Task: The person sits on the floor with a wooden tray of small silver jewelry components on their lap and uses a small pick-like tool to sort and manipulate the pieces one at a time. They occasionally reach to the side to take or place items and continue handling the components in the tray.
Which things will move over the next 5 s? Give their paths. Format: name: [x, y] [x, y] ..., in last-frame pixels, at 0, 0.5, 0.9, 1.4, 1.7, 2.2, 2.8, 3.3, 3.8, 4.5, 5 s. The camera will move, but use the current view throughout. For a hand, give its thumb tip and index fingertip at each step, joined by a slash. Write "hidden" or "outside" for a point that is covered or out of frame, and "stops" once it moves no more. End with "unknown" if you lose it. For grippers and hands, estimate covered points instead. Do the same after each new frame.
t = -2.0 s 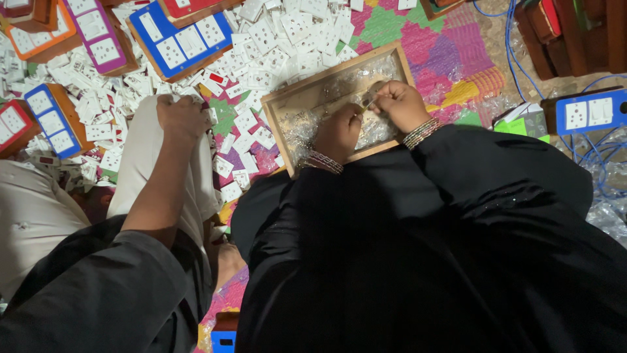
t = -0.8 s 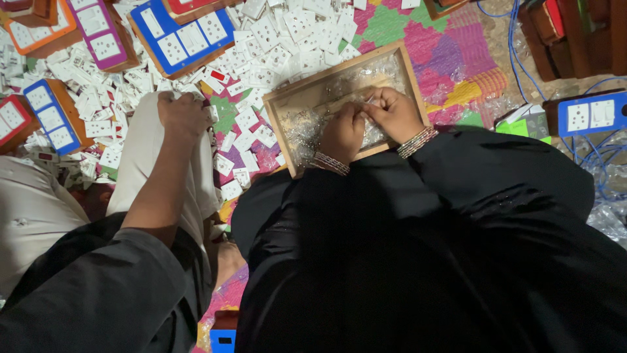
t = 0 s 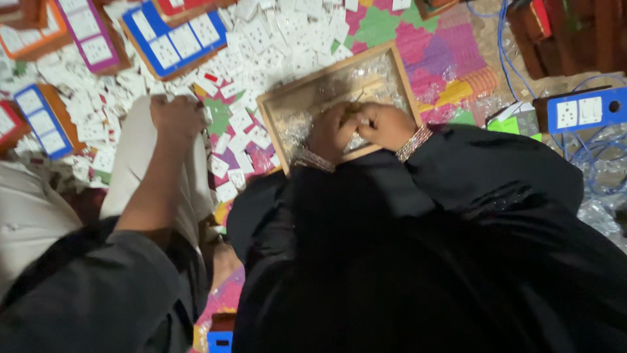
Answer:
wooden tray of small metal parts: [338, 107] [338, 107] [338, 107] [338, 107] [338, 107] [338, 107] [338, 107] [338, 107] [338, 107] [340, 118] [362, 137]
small yellow pick tool: [349, 111] [344, 105] [345, 106] [343, 109] [345, 107] [349, 109] [348, 116] [340, 105] [331, 106] [330, 122] [303, 171]
left hand: [354, 114]/[351, 109] [352, 113]/[349, 109] [350, 113]/[346, 110] [341, 115]/[335, 111] [341, 116]/[339, 112] [349, 115]/[348, 111] [352, 118]/[347, 112] [349, 112]/[349, 108] [338, 109]/[335, 105] [339, 124]/[339, 119] [249, 242]/[246, 231]
right hand: [356, 129]/[357, 123] [360, 118]/[364, 119] [358, 114]/[360, 119] [359, 125]/[363, 127] [360, 113]/[363, 118] [362, 114]/[362, 113] [356, 120]/[356, 110] [396, 84]/[397, 85] [442, 86]/[449, 78] [400, 99]/[421, 106] [432, 89]/[456, 81]

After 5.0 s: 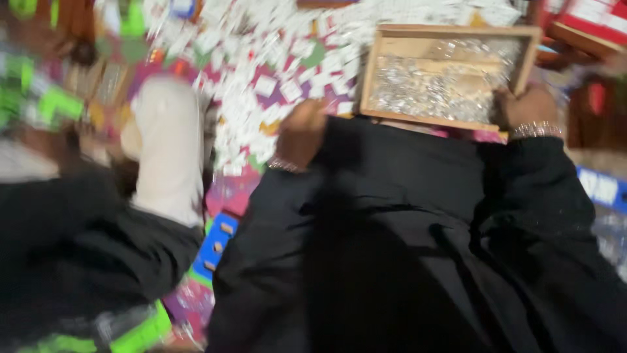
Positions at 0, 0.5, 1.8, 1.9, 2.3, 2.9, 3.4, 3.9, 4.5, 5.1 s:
wooden tray of small metal parts: [448, 77] [520, 203] [515, 248] [515, 247] [518, 249] [516, 250] [523, 256] [518, 254] [497, 247] [465, 226]
small yellow pick tool: [382, 94] [345, 107] [355, 126] [355, 123] [381, 114] [416, 102] [363, 133] [357, 131] hidden hidden
left hand: [323, 113]/[326, 103] [355, 118]/[351, 93] [360, 142]/[343, 126] [357, 139]/[342, 123] [343, 92]/[339, 88] [413, 114]/[403, 104] [355, 113]/[347, 117] [359, 121]/[357, 129] [244, 124]/[236, 120] [235, 109]/[224, 103]
right hand: [502, 90]/[519, 97] [605, 209]/[605, 213] [562, 267]/[565, 276] [560, 265]/[565, 273] [560, 271]/[560, 277] [554, 273]/[546, 277] [560, 282]/[552, 286] [563, 287]/[560, 287] [545, 276]/[547, 281] [512, 258]/[521, 272]

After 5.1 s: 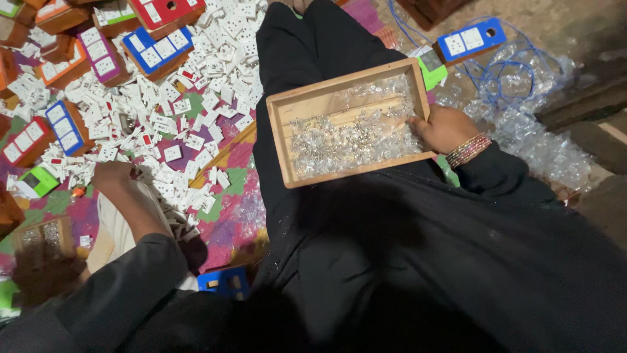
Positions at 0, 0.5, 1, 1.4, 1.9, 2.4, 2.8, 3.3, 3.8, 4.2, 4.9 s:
wooden tray of small metal parts: [351, 123] [348, 123] [350, 124] [351, 124] [338, 124] [335, 117] stops
small yellow pick tool: hidden hidden hidden hidden hidden [314, 115] [319, 112] [324, 108] [328, 104] stops
small clear plastic packet: hidden hidden hidden hidden hidden hidden hidden [332, 108] [337, 94] [336, 98] [339, 108]
left hand: [142, 172]/[132, 174] [140, 173]/[133, 176] [144, 173]/[132, 178] [147, 168]/[140, 173] [214, 168]/[191, 134] [314, 119]/[315, 112] [317, 114]/[319, 110] [242, 65]/[239, 49] unknown
right hand: [411, 121]/[432, 128] [404, 121]/[421, 126] [406, 122]/[423, 129] [407, 123]/[426, 129] [394, 117]/[415, 119] [383, 103]/[389, 82] [338, 100]/[337, 99] [339, 109]/[334, 107] [345, 95]/[340, 88] [339, 105]/[331, 80] [341, 108]/[338, 105]

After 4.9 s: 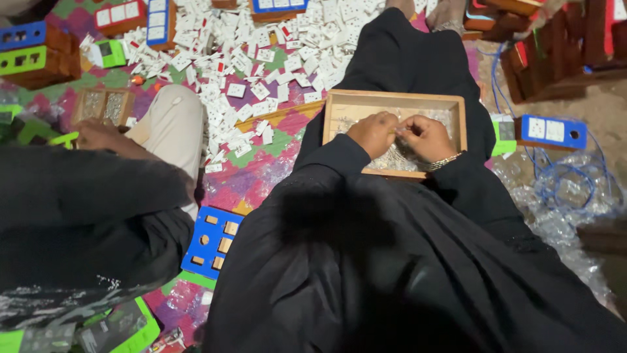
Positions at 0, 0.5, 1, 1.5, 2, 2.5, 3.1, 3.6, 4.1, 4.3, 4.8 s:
small yellow pick tool: [397, 126] [396, 130] [401, 123] [397, 125] [383, 111] [370, 98] [320, 33] [357, 80] [393, 127] [394, 126] [381, 120]
small clear plastic packet: [401, 132] [405, 127] [409, 125] [403, 128] [394, 123] [384, 144] [395, 131] [399, 128] [397, 133] [394, 134] [392, 128]
left hand: [394, 133]/[394, 125] [389, 133]/[394, 121] [391, 128]/[396, 118] [387, 134]/[397, 122] [389, 128]/[386, 124] [371, 108]/[367, 99] [324, 51]/[316, 24] [316, 32]/[303, 22] [394, 134]/[393, 124] [390, 131]/[387, 127] [387, 125]/[382, 123]
right hand: [402, 134]/[401, 130] [412, 123]/[409, 123] [415, 117]/[414, 119] [408, 122]/[406, 120] [396, 124]/[397, 116] [389, 146]/[390, 145] [395, 135]/[393, 133] [400, 131]/[403, 131] [396, 136]/[398, 130] [393, 139]/[397, 136] [393, 132]/[393, 134]

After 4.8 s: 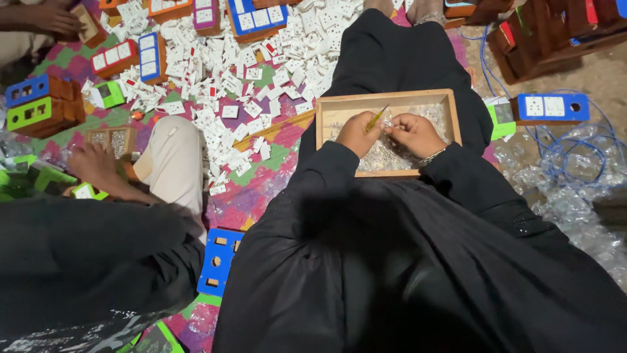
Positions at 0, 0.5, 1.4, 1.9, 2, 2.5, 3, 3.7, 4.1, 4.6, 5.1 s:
small yellow pick tool: [374, 121] [376, 124] [375, 128] [332, 108] [294, 108] [338, 128] [387, 150] [352, 111] [362, 113] [376, 126] [372, 120]
left hand: [380, 126]/[376, 124] [381, 128]/[377, 127] [375, 135]/[371, 129] [331, 117]/[327, 113] [298, 121]/[292, 118] [320, 132]/[318, 126] [379, 153]/[379, 150] [362, 118]/[362, 113] [368, 116]/[368, 112] [381, 131]/[381, 123] [377, 128]/[377, 122]
right hand: [388, 131]/[389, 133] [389, 132]/[391, 134] [395, 132]/[395, 133] [397, 132]/[395, 132] [395, 131]/[394, 130] [445, 187]/[444, 170] [471, 310]/[463, 299] [398, 125]/[392, 115] [381, 157]/[378, 151] [386, 129]/[386, 128] [390, 130]/[390, 121]

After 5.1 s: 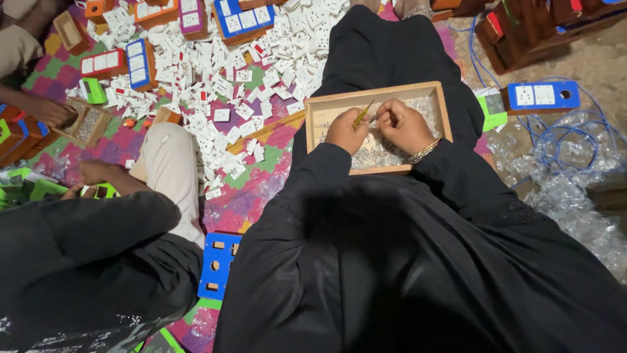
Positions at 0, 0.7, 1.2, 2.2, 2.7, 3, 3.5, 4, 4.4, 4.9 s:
small yellow pick tool: [362, 116] [363, 118] [364, 118] [380, 126] [379, 118] stops
small clear plastic packet: [372, 119] [371, 121] [375, 122] [381, 131] [385, 120] [386, 115] [382, 115] [377, 121] [382, 118] hidden
left hand: [367, 124]/[367, 118] [370, 124]/[368, 120] [369, 124]/[369, 117] [376, 131]/[373, 128] [372, 125]/[371, 119] [371, 125]/[371, 119] [370, 121]/[369, 117] [371, 119]/[368, 117] [372, 120]/[367, 117] [381, 120]/[374, 116]
right hand: [379, 125]/[379, 116] [375, 125]/[374, 118] [381, 121]/[380, 123] [383, 132]/[380, 130] [390, 111]/[387, 113] [394, 107]/[391, 112] [387, 109]/[386, 108] [381, 115]/[377, 109] [386, 115]/[386, 119] [383, 129]/[384, 126]

